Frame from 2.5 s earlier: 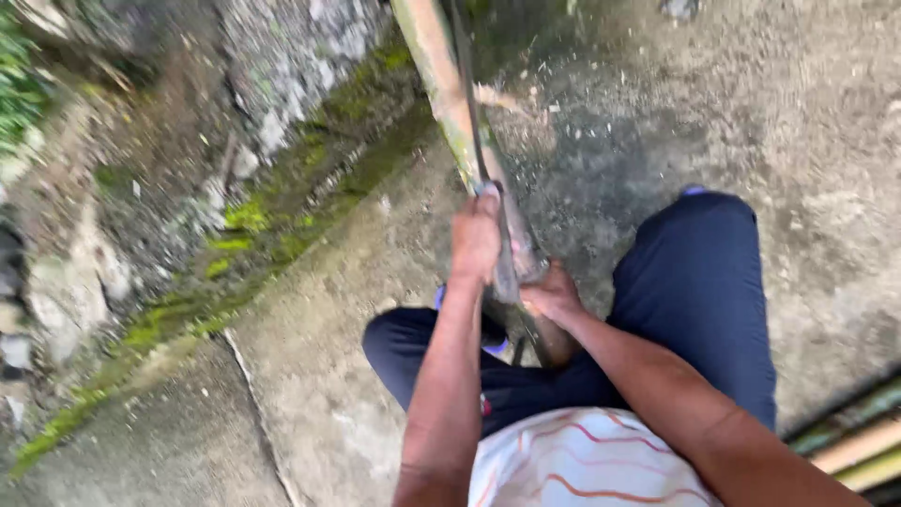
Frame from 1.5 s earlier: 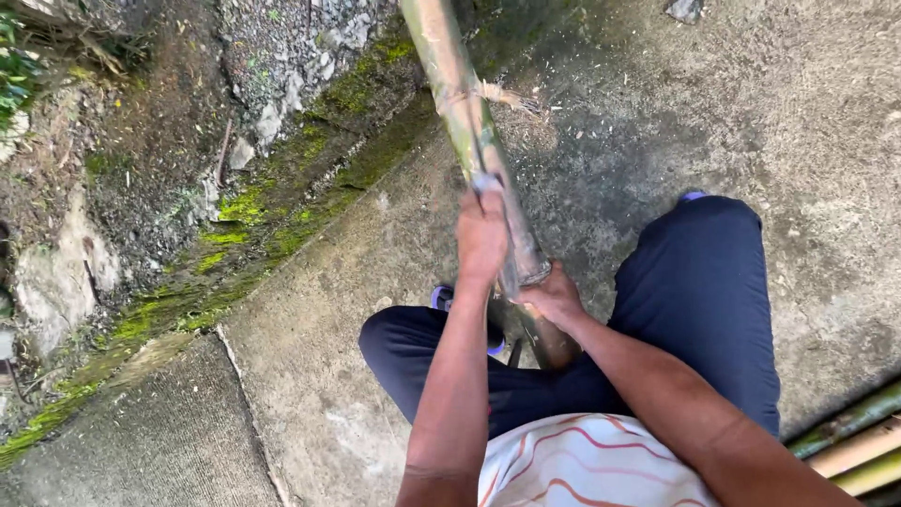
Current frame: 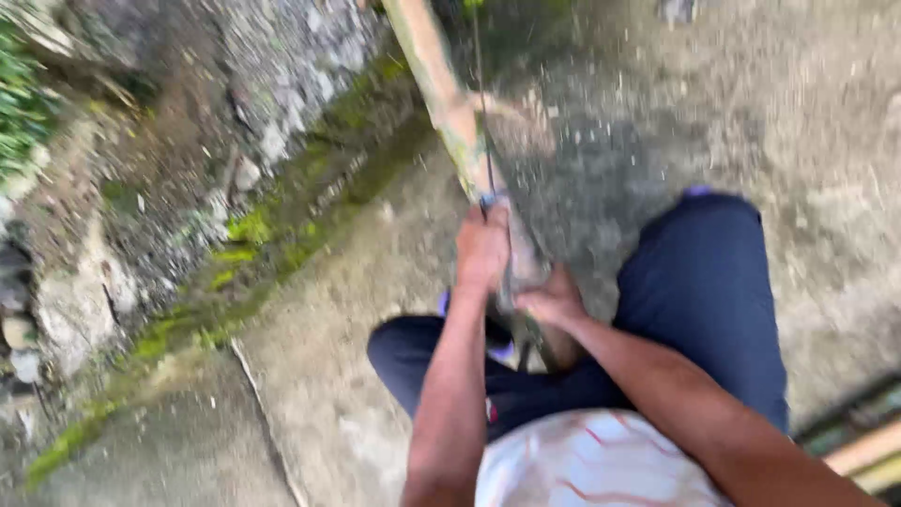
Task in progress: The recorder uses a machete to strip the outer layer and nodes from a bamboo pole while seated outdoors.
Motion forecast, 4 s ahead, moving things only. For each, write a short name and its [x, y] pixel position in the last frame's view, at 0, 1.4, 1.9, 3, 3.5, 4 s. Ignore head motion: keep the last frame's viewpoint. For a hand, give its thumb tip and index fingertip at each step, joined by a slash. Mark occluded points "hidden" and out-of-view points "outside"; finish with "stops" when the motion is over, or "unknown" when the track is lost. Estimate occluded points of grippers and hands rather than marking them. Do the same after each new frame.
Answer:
machete: [489, 166] [447, 124] [482, 151] [458, 128] [460, 108] [476, 132]
bamboo pole with a branch stub: [467, 149] [475, 138] [468, 144] [476, 137] [458, 115] [478, 138]
left hand: [497, 196]/[484, 196] [466, 163]/[476, 157] [494, 198]/[507, 216] [477, 173]/[468, 167] [479, 154]/[452, 120] [493, 189]/[474, 171]

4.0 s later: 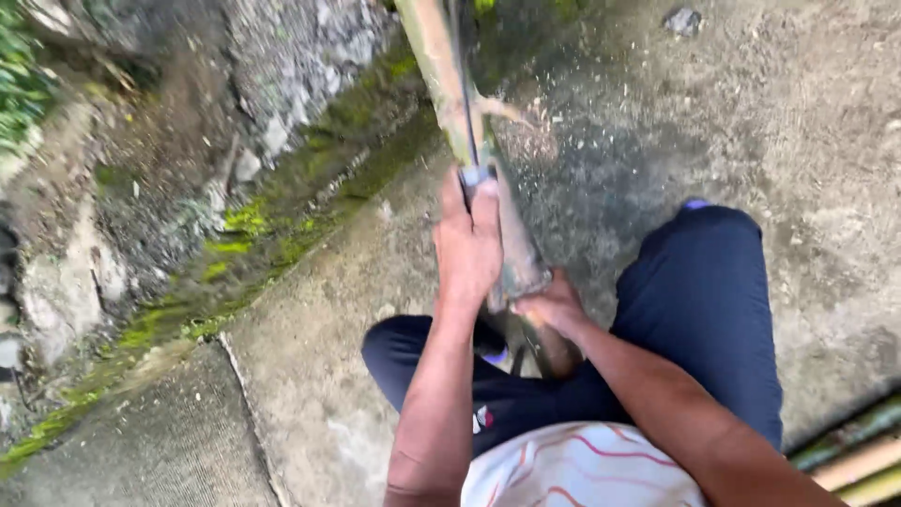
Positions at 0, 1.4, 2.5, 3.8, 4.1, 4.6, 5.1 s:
machete: [472, 141] [447, 118] [452, 144] [500, 181] [479, 174] [495, 187] [480, 172]
bamboo pole with a branch stub: [476, 145] [452, 133] [455, 151] [493, 160] [485, 161] [494, 165] [481, 158]
left hand: [490, 196]/[471, 179] [467, 155]/[452, 139] [465, 177]/[456, 164] [512, 208]/[518, 211] [491, 197]/[498, 200] [501, 207]/[496, 216] [488, 203]/[496, 208]
right hand: [514, 306]/[528, 274] [505, 304]/[536, 265] [504, 309]/[535, 268] [516, 299]/[543, 267] [512, 298]/[526, 264] [530, 290]/[539, 273] [515, 299]/[535, 265]

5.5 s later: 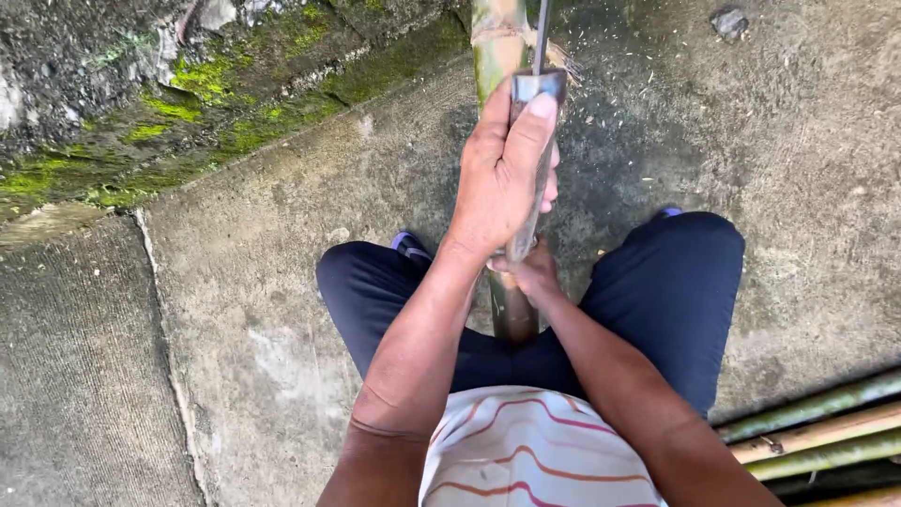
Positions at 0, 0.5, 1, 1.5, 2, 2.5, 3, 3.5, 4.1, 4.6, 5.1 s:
machete: [539, 56] [526, 63] [525, 112] [516, 131] [508, 30] [536, 79] [524, 117] [561, 27] [547, 77] [443, 165] [458, 169]
bamboo pole with a branch stub: [497, 73] [496, 72] [505, 103] [505, 102] [493, 44] [509, 89] [502, 94] [495, 68] [504, 88] [517, 112] [525, 108]
left hand: [544, 101]/[553, 89] [526, 104]/[537, 104] [523, 145]/[527, 157] [509, 164]/[517, 186] [525, 96]/[514, 66] [550, 124]/[537, 117] [528, 161]/[507, 158] [577, 95]/[523, 36] [552, 125]/[518, 97] [467, 245]/[469, 231] [497, 235]/[489, 223]
right hand: [492, 260]/[520, 233] [492, 265]/[532, 238] [494, 257]/[531, 232] [501, 258]/[526, 231] [496, 262]/[519, 236] [500, 262]/[522, 233] [501, 252]/[528, 230] [499, 252]/[521, 227] [497, 259]/[525, 227] [518, 236]/[529, 205] [523, 237]/[520, 214]

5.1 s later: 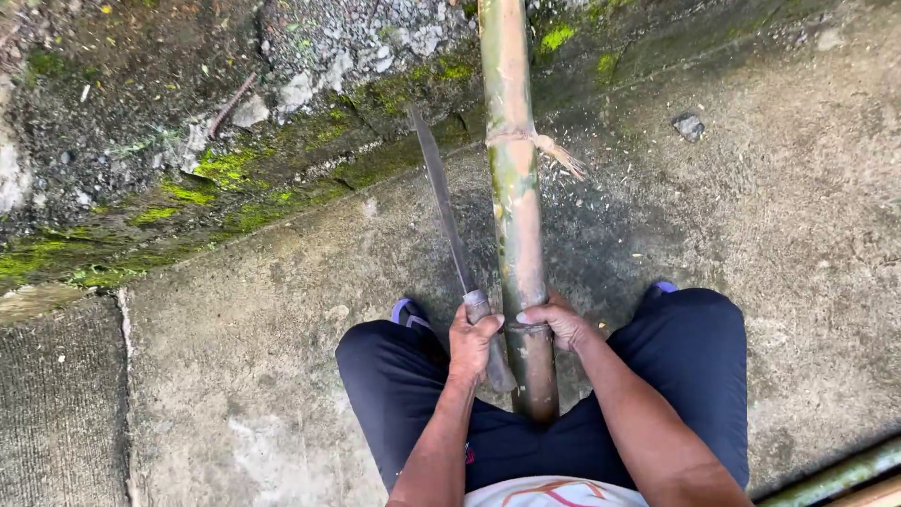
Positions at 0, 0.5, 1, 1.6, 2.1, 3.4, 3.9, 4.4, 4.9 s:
machete: [459, 258] [470, 262] [466, 254] [516, 225] [517, 225] [519, 178] [523, 182] [516, 201] [512, 202]
bamboo pole with a branch stub: [517, 204] [516, 211] [513, 199] [508, 197] [499, 196] [500, 178] [494, 172] [491, 186] [497, 186]
left hand: [499, 318]/[490, 307] [510, 318]/[498, 301] [505, 310]/[496, 289] [526, 273]/[513, 266] [526, 263]/[520, 266] [525, 210]/[526, 217] [527, 216]/[528, 234] [515, 235]/[529, 266] [513, 232]/[515, 248]
right hand: [522, 319]/[515, 297] [519, 324]/[522, 298] [514, 314]/[539, 289] [512, 318]/[534, 281] [505, 336]/[526, 306] [505, 337]/[525, 313] [502, 335]/[533, 315] [500, 326]/[524, 312] [504, 336]/[532, 311]

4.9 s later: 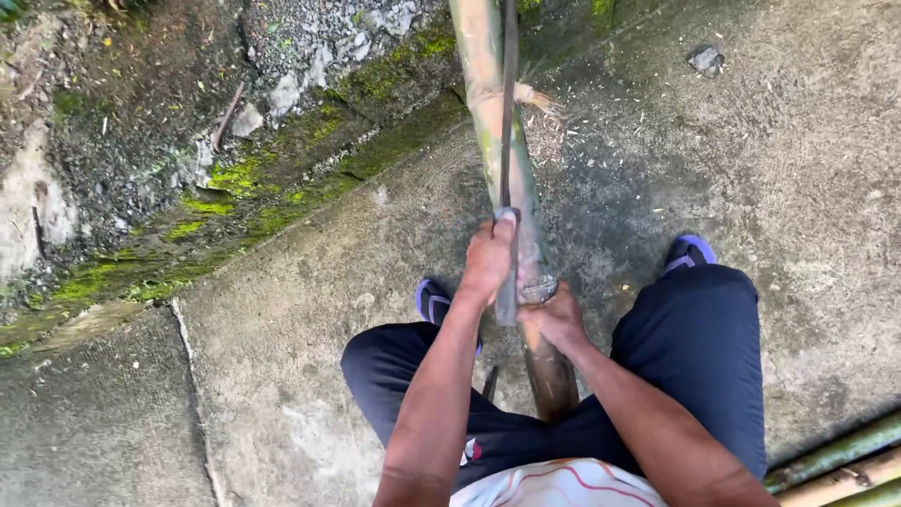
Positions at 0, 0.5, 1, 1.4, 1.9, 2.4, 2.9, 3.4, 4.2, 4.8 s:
machete: [505, 180] [505, 158] [500, 163] [507, 179] [506, 186] [509, 189] [470, 128] [513, 162] [515, 189] [506, 162]
bamboo pole with a branch stub: [501, 162] [495, 151] [500, 156] [502, 155] [504, 165] [507, 163] [511, 143] [501, 151] [502, 166] [493, 152]
left hand: [508, 213]/[515, 228] [515, 202]/[514, 191] [506, 206]/[511, 204] [511, 217]/[516, 228] [505, 225]/[504, 232] [510, 226]/[499, 230] [489, 190]/[492, 160] [520, 208]/[524, 200] [528, 228]/[527, 227] [514, 209]/[508, 205]

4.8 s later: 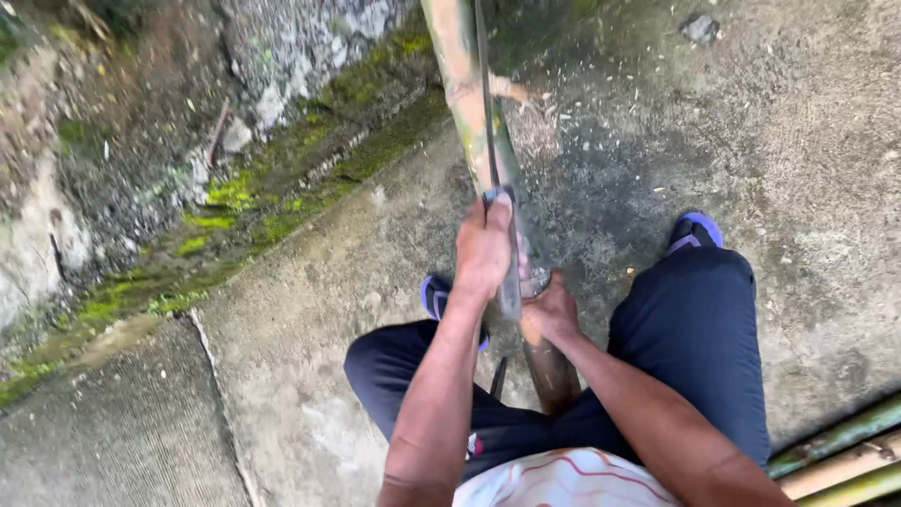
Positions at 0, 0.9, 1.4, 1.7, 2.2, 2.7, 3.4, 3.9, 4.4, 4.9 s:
machete: [493, 159] [470, 136] [461, 126] [497, 177] [472, 159] [472, 147] [487, 151] [514, 159] [526, 157] [518, 159]
bamboo pole with a branch stub: [486, 148] [495, 143] [492, 133] [493, 157] [501, 152] [507, 137] [503, 142] stops
left hand: [503, 206]/[498, 201] [486, 189]/[488, 168] [477, 181]/[486, 159] [491, 217]/[522, 247] [490, 209]/[473, 182] [488, 198]/[475, 168] [503, 200]/[480, 172] [520, 212]/[514, 196] [535, 211]/[499, 194] [522, 197]/[489, 185]

